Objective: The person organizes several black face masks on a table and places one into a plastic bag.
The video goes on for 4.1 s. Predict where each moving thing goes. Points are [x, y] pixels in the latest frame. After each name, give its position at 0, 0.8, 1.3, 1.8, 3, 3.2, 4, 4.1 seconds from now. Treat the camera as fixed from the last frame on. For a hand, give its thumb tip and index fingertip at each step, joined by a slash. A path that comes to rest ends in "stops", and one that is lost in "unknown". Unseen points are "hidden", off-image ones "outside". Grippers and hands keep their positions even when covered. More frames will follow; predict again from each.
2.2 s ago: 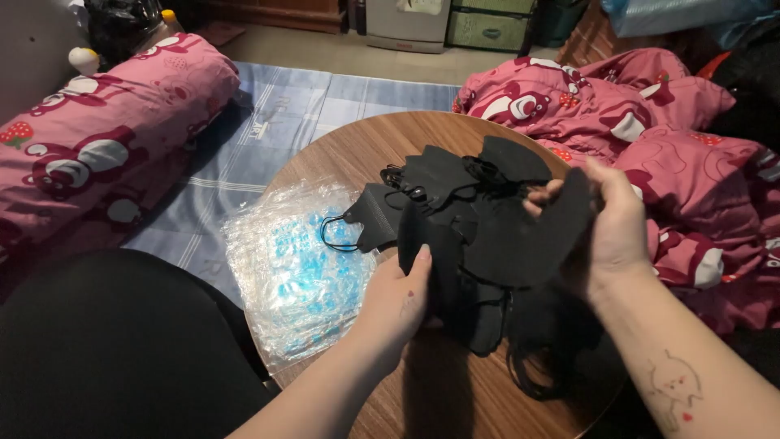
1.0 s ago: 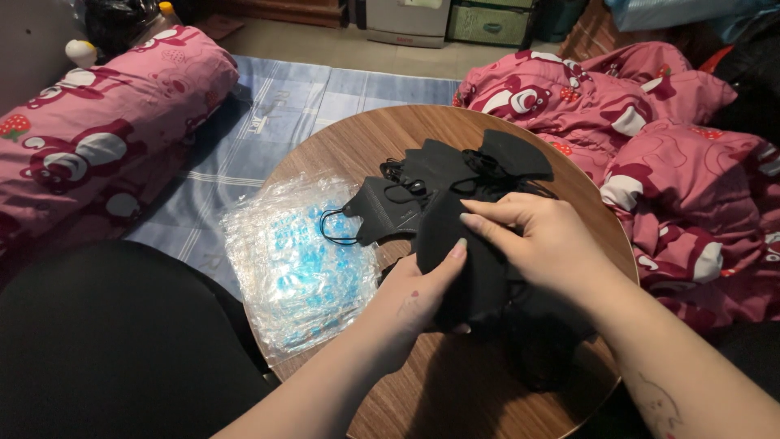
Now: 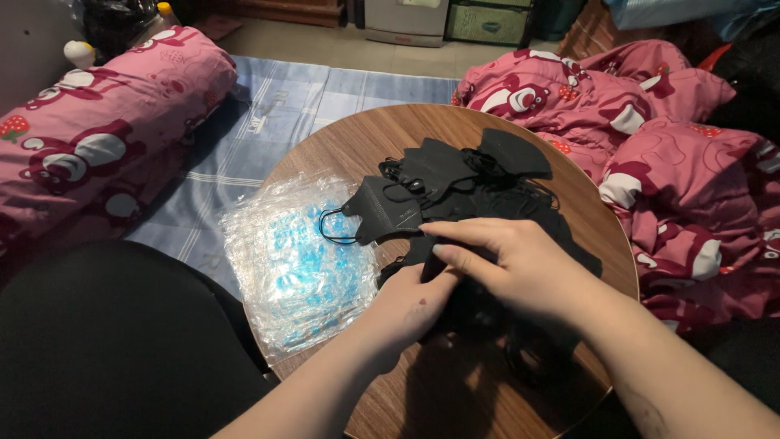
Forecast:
stack of black face masks: [446, 271] [352, 214] [345, 217] [353, 218] [373, 227] [387, 229] [430, 237] [431, 237]
black face mask with ear loops: [385, 210] [396, 207] [413, 228] [422, 213] [422, 213] [422, 213] hidden hidden
black face mask: hidden hidden hidden hidden [487, 249] [498, 237] [478, 250] [473, 253]
left hand: [477, 252]/[472, 291] [328, 184]/[349, 234] [323, 191]/[352, 232] [327, 194]/[354, 240] [342, 202]/[363, 244] [354, 206]/[370, 248] [449, 215]/[487, 247] [462, 221]/[492, 243]
right hand: [442, 246]/[422, 220] [417, 228]/[417, 215] [434, 222]/[444, 230] [438, 211]/[448, 191] [499, 252]/[552, 217] [518, 226]/[559, 198] [486, 219]/[486, 206] [474, 224]/[471, 206]

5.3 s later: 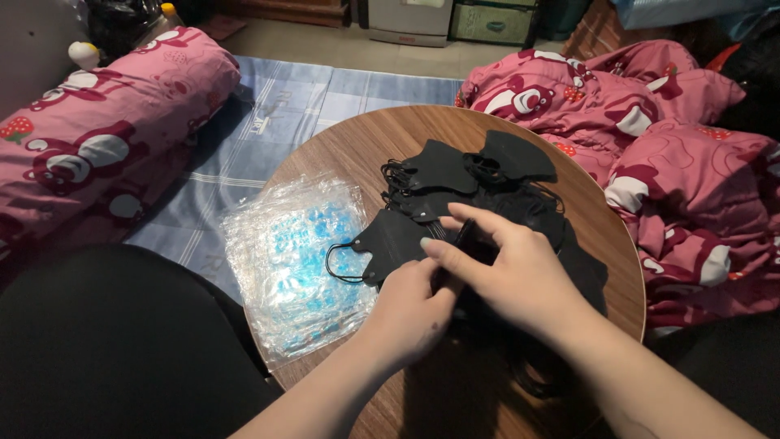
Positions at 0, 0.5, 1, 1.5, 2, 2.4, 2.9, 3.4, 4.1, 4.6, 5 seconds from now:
stack of black face masks: [466, 262] [443, 243] [402, 231] [406, 232] [405, 234] [418, 241] [419, 234] [450, 255] [448, 257] [450, 252] [449, 248]
black face mask: hidden hidden [496, 267] [488, 265] [508, 254] [510, 214] [466, 242] [464, 255] hidden hidden hidden
left hand: [448, 284]/[450, 290] [432, 221]/[437, 267] [381, 196]/[404, 236] [384, 204]/[402, 240] [381, 207]/[419, 247] [398, 213]/[426, 234] [443, 216]/[467, 248] [463, 236]/[475, 253] [443, 282]/[444, 278] [439, 277]/[441, 272] [438, 263]/[435, 270]
right hand: [431, 248]/[445, 210] [460, 254]/[465, 215] [499, 270]/[523, 238] [485, 275]/[512, 248] [524, 218]/[541, 217] [544, 186]/[549, 168] [474, 210]/[474, 198] [466, 222]/[461, 210] [441, 220]/[443, 198] [425, 238]/[438, 205] [422, 237]/[436, 203]

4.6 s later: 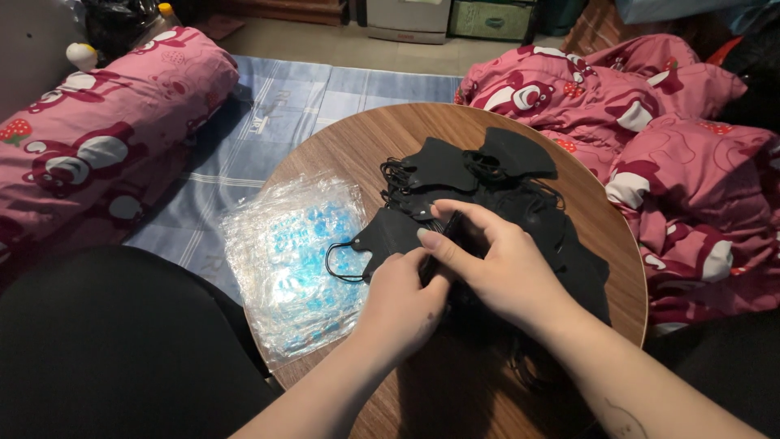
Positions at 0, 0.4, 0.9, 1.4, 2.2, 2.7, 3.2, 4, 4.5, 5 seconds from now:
stack of black face masks: [448, 250] [448, 246] [422, 228] [400, 228] [397, 230] [414, 235] [427, 238] [455, 254] [448, 257] [445, 270]
black face mask: hidden hidden hidden [487, 260] [499, 254] [487, 221] [463, 247] [467, 256] hidden hidden
left hand: [438, 275]/[440, 270] [437, 261]/[435, 268] [390, 196]/[410, 244] [379, 192]/[396, 235] [379, 194]/[398, 238] [400, 207]/[433, 238] [445, 219]/[465, 239] [454, 234]/[460, 259] [454, 236]/[455, 272] [445, 260]/[443, 286]
right hand: [424, 236]/[437, 203] [421, 235]/[435, 201] [478, 245]/[478, 223] [479, 276]/[505, 229] [507, 227]/[523, 212] [510, 195]/[506, 210] [465, 221]/[461, 198] [462, 227]/[450, 209] [450, 225]/[450, 176] [427, 246]/[417, 216]

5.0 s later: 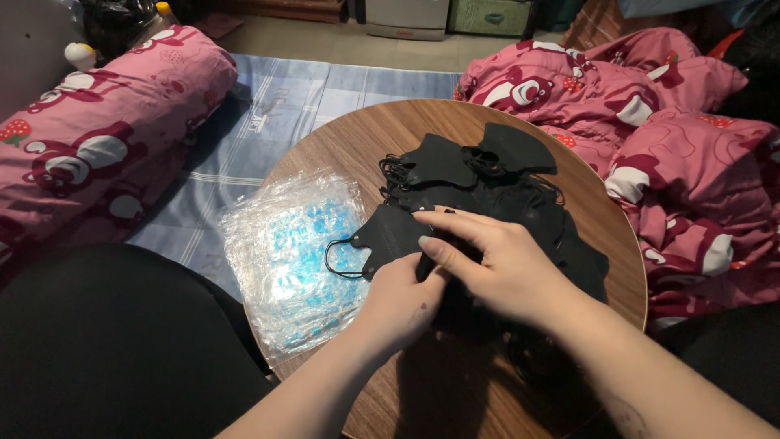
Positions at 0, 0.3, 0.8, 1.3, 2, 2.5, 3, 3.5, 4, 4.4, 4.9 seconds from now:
stack of black face masks: [444, 266] [442, 254] [432, 239] [401, 226] [400, 227] [400, 228] [400, 230] [383, 221] [402, 230] [417, 228] [449, 245]
black face mask: hidden hidden hidden [489, 279] [481, 264] [486, 256] [486, 247] [500, 214] [497, 197] [471, 230] [461, 245]
left hand: [444, 256]/[442, 282] [439, 259]/[438, 291] [423, 207]/[433, 264] [380, 189]/[398, 231] [377, 197]/[395, 242] [380, 199]/[400, 243] [383, 198]/[398, 242] [361, 193]/[386, 235] [378, 203]/[415, 231] [427, 207]/[459, 234] [460, 227]/[477, 236]
right hand: [425, 242]/[415, 212] [427, 247]/[423, 192] [466, 244]/[460, 213] [480, 248]/[485, 222] [478, 298]/[488, 240] [484, 289]/[509, 229] [481, 285]/[506, 235] [504, 194]/[528, 189] [515, 175]/[520, 171] [474, 209]/[482, 191] [455, 221]/[452, 200]

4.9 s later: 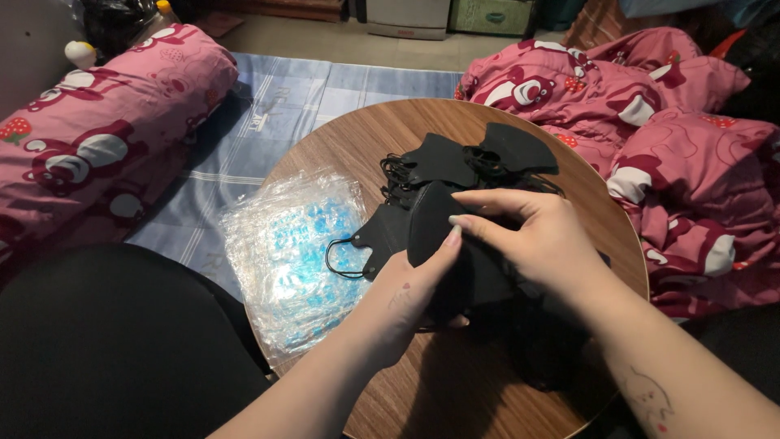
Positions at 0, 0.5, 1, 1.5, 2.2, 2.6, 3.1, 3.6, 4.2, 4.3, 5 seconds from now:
stack of black face masks: [451, 246] [453, 248] [446, 235] [445, 234] [444, 233] [442, 233] [439, 233] [387, 209] [387, 209] [387, 209] [412, 227]
black face mask: hidden hidden hidden hidden hidden hidden hidden [475, 268] [478, 260] [480, 246] [465, 227]
left hand: [462, 228]/[478, 237] [463, 231]/[466, 263] [440, 267]/[438, 259] [440, 267]/[441, 260] [441, 264]/[443, 262] [439, 266]/[443, 264] [439, 259]/[445, 264] [397, 209]/[411, 235] [389, 199]/[401, 229] [389, 199]/[400, 230] [441, 197]/[446, 244]
right hand: [456, 221]/[454, 201] [462, 206]/[462, 185] [424, 228]/[439, 196] [425, 231]/[435, 193] [423, 232]/[431, 194] [423, 229]/[430, 192] [421, 228]/[433, 189] [467, 296]/[483, 247] [476, 279]/[512, 233] [477, 254]/[506, 226] [475, 206]/[476, 178]

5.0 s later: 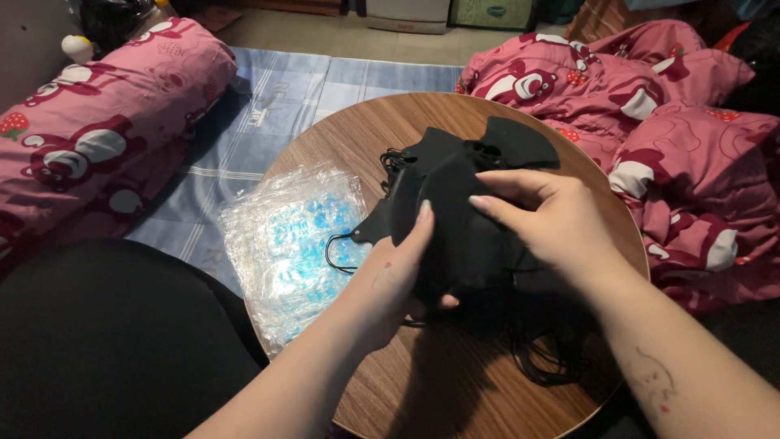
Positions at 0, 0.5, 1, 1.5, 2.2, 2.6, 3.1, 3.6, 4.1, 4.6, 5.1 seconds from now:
stack of black face masks: [412, 222] [447, 235] [447, 237] [447, 252] [442, 259] [441, 247] [441, 242] [423, 222] [400, 215] [394, 216] [392, 216]
black face mask: [466, 222] [459, 237] [459, 240] hidden hidden hidden hidden hidden hidden hidden hidden
left hand: [442, 191]/[446, 239] [464, 212]/[461, 244] [463, 214]/[456, 245] [459, 265]/[455, 282] [445, 266]/[444, 283] [446, 264]/[446, 281] [447, 241]/[443, 276] [418, 197]/[422, 233] [389, 196]/[401, 230] [386, 189]/[396, 228] [385, 188]/[396, 228]
right hand: [475, 201]/[477, 172] [464, 204]/[457, 185] [463, 208]/[454, 190] [442, 215]/[431, 182] [432, 240]/[419, 207] [439, 236]/[431, 193] [449, 237]/[445, 210] [488, 237]/[482, 213] [475, 278]/[461, 247] [478, 279]/[477, 242] [491, 270]/[487, 239]

